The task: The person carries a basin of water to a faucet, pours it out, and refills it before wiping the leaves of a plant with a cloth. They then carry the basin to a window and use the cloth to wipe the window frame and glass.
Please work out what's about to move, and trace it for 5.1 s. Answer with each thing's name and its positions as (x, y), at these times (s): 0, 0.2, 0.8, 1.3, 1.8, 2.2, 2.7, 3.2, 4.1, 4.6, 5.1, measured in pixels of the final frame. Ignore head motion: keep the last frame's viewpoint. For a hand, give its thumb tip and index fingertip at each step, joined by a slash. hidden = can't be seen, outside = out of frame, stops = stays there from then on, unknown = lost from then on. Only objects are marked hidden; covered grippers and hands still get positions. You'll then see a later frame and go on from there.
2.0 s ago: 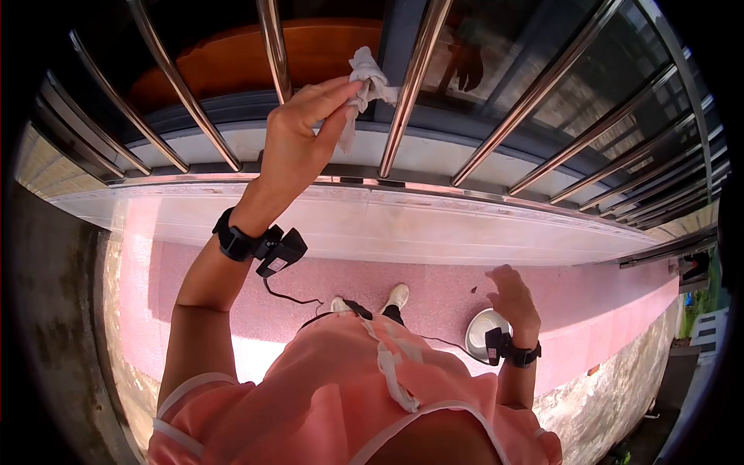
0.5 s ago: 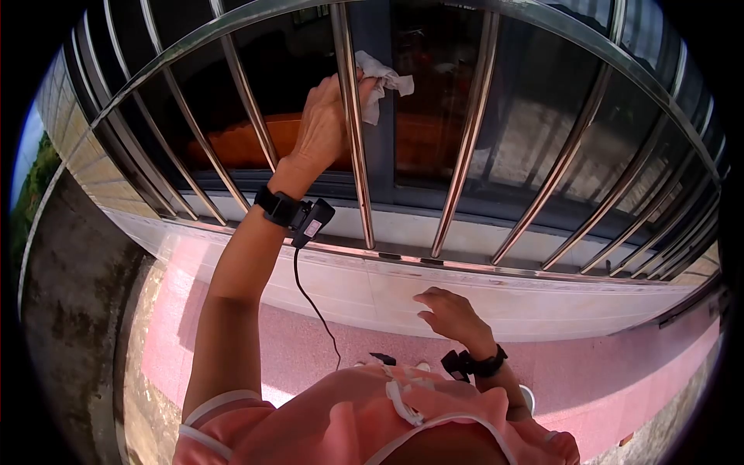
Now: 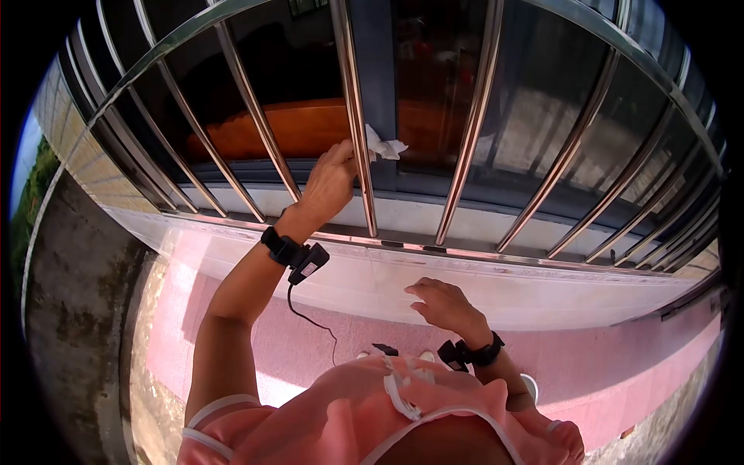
white cloth: (382, 145) (339, 165) (461, 233) (389, 175) (399, 174) (398, 173) (449, 176) (414, 177) (433, 180) (473, 181) (511, 182)
left hand: (353, 169)/(369, 150) (328, 195)/(342, 178) (416, 285)/(438, 262) (367, 289)/(382, 272) (376, 290)/(391, 272) (450, 266)/(458, 267) (476, 289)/(470, 276) (465, 281)/(454, 265) (471, 289)/(458, 277) (471, 329)/(466, 311) (510, 309)/(510, 295)
right hand: (415, 306)/(410, 291) (416, 285)/(408, 271) (465, 240)/(470, 226) (412, 186)/(399, 178) (421, 187)/(406, 174) (414, 188)/(405, 177) (473, 189)/(469, 180) (436, 186)/(424, 176) (456, 187)/(450, 179) (465, 234)/(458, 223) (522, 194)/(521, 182)

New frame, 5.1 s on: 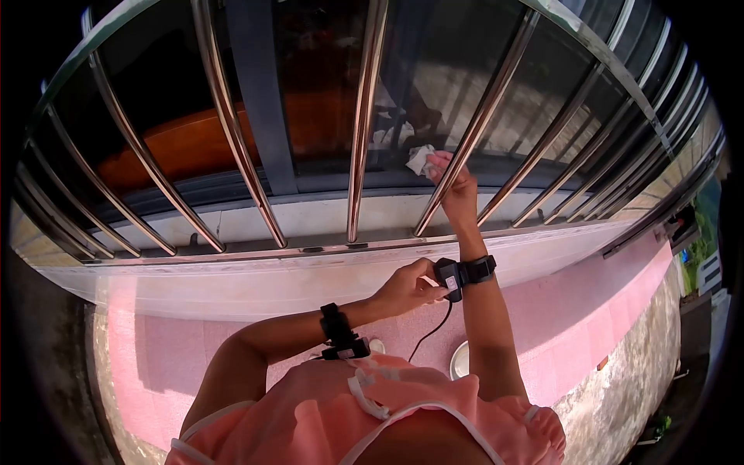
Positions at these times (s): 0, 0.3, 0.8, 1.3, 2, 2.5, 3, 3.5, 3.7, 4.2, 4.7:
white cloth: (421, 160) (395, 175) (402, 175) (430, 179) (473, 172) (513, 217) (456, 254) (434, 240) (437, 235) (411, 239) (367, 225)
gray-framed sliding window panel: (395, 87) (395, 87) (395, 87) (395, 87) (395, 87) (395, 87) (395, 87) (390, 81) (406, 81) (462, 97) (470, 96)
left hand: (444, 291)/(441, 277) (438, 285)/(434, 274) (440, 289)/(436, 274) (452, 297)/(449, 286) (489, 300)/(493, 276) (476, 314)/(486, 291) (211, 214)/(218, 189) (232, 161)/(253, 146) (233, 152)/(265, 145) (293, 130)/(332, 140) (309, 126)/(346, 139)
right hand: (434, 171)/(431, 159) (413, 182)/(397, 173) (411, 186)/(402, 176) (438, 193)/(433, 185) (483, 181)/(485, 166) (525, 218)/(523, 210) (449, 245)/(451, 238) (427, 234)/(419, 219) (426, 231)/(418, 221) (404, 240)/(392, 216) (353, 201)/(346, 173)

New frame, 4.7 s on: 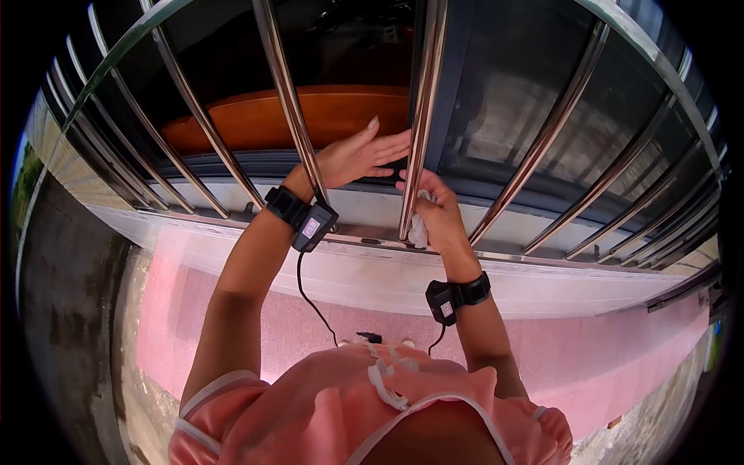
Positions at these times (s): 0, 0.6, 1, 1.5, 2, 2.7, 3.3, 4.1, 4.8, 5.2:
white cloth: (418, 227) (427, 187) (435, 189) (434, 206) (436, 223) (393, 239) hidden hidden (360, 207) (354, 100)
gray-framed sliding window panel: (541, 110) (551, 109) (571, 112) (581, 118) stops
gray-framed sliding window panel: hidden hidden hidden hidden hidden hidden (455, 70) (410, 64) (406, 76) (406, 76)
left hand: (372, 118)/(411, 136) (270, 140)/(285, 133) (390, 172)/(395, 150) (415, 102)/(413, 102) (428, 85)/(431, 92) (412, 81)/(429, 97) (409, 75)/(429, 97) (379, 101)/(338, 84) (227, 221)/(239, 207) (170, 237)/(178, 224)
right hand: (409, 199)/(406, 170) (427, 161)/(408, 139) (441, 164)/(431, 140) (435, 177)/(430, 153) (437, 198)/(443, 176) (361, 236)/(384, 213) (361, 218)/(383, 211) (360, 249)/(376, 233) (360, 208)/(366, 183) (360, 107)/(348, 95)

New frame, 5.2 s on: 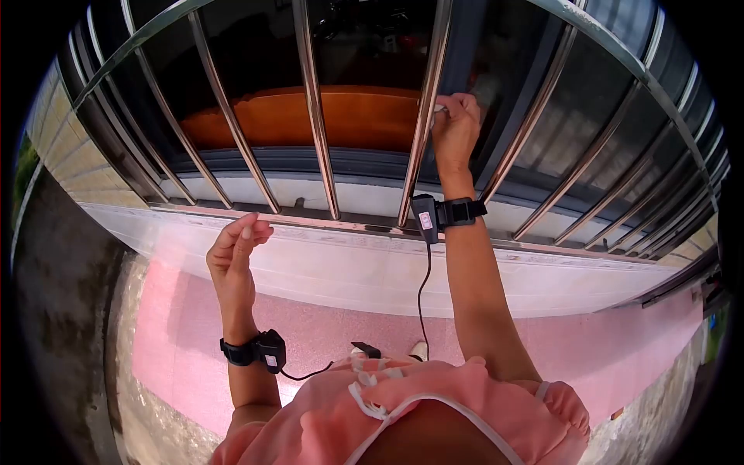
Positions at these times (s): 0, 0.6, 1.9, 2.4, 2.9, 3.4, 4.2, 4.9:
white cloth: (439, 108) (435, 165) (453, 162) (448, 160) (411, 210) (295, 189) (299, 119) (334, 108)
left hand: (245, 230)/(255, 215) (405, 267)/(406, 252) (408, 273)/(416, 268) (411, 276)/(420, 273) (338, 245)/(355, 239) (293, 185)/(297, 168) (293, 125)/(299, 108) (318, 99)/(318, 95)
right hand: (442, 115)/(436, 103) (440, 164)/(438, 156) (447, 179)/(448, 171) (438, 173)/(441, 167) (416, 225)/(419, 211) (304, 231)/(314, 191) (279, 245)/(269, 251) (316, 189)/(290, 210)

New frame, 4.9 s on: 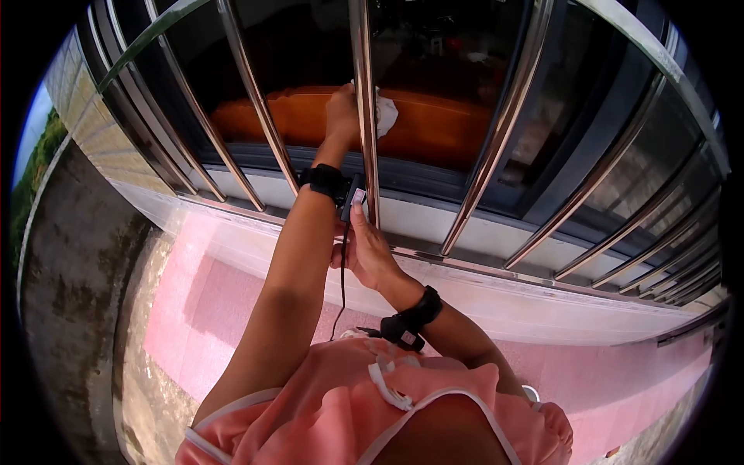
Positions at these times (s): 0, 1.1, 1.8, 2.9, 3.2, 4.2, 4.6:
white cloth: (382, 113) (518, 162) (516, 178) (512, 172) (509, 168) (538, 90) (489, 27)
left hand: (366, 101)/(366, 96) (515, 131)/(518, 141) (538, 166)/(537, 174) (503, 133)/(503, 142) (510, 135)/(510, 144) (520, 44)/(530, 67) (497, 40)/(500, 36)
right hand: (358, 206)/(326, 224) (356, 259)/(363, 224) (355, 257)/(360, 226) (356, 253)/(358, 228) (361, 257)/(360, 243) (358, 267)/(361, 263) (349, 282)/(344, 266)

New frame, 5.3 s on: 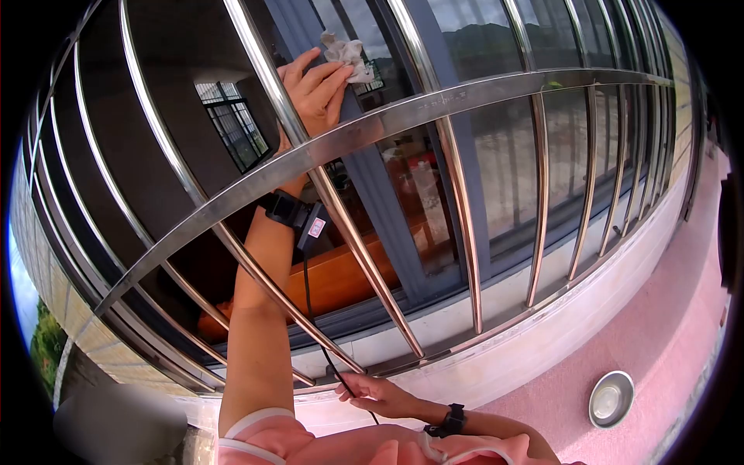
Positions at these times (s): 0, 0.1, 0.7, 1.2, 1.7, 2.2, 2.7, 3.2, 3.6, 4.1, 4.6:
white cloth: (348, 58) (356, 64) (408, 163) (440, 272) (445, 287) (400, 341) (452, 270) (448, 276) (433, 307) (376, 319) (399, 309)
left hand: (343, 82)/(351, 67) (354, 88)/(358, 76) (418, 181)/(403, 187) (431, 283)/(426, 275) (427, 298)/(445, 290) (406, 341)/(406, 345) (432, 281)/(433, 277) (429, 286)/(430, 283) (403, 344)/(410, 339) (376, 315)/(376, 310) (392, 303)/(400, 297)
right hand: (352, 402)/(339, 376) (350, 401)/(337, 376) (352, 415)/(340, 407) (361, 421)/(353, 418) (366, 424)/(357, 416) (375, 422)/(366, 414) (367, 420)/(359, 413) stops

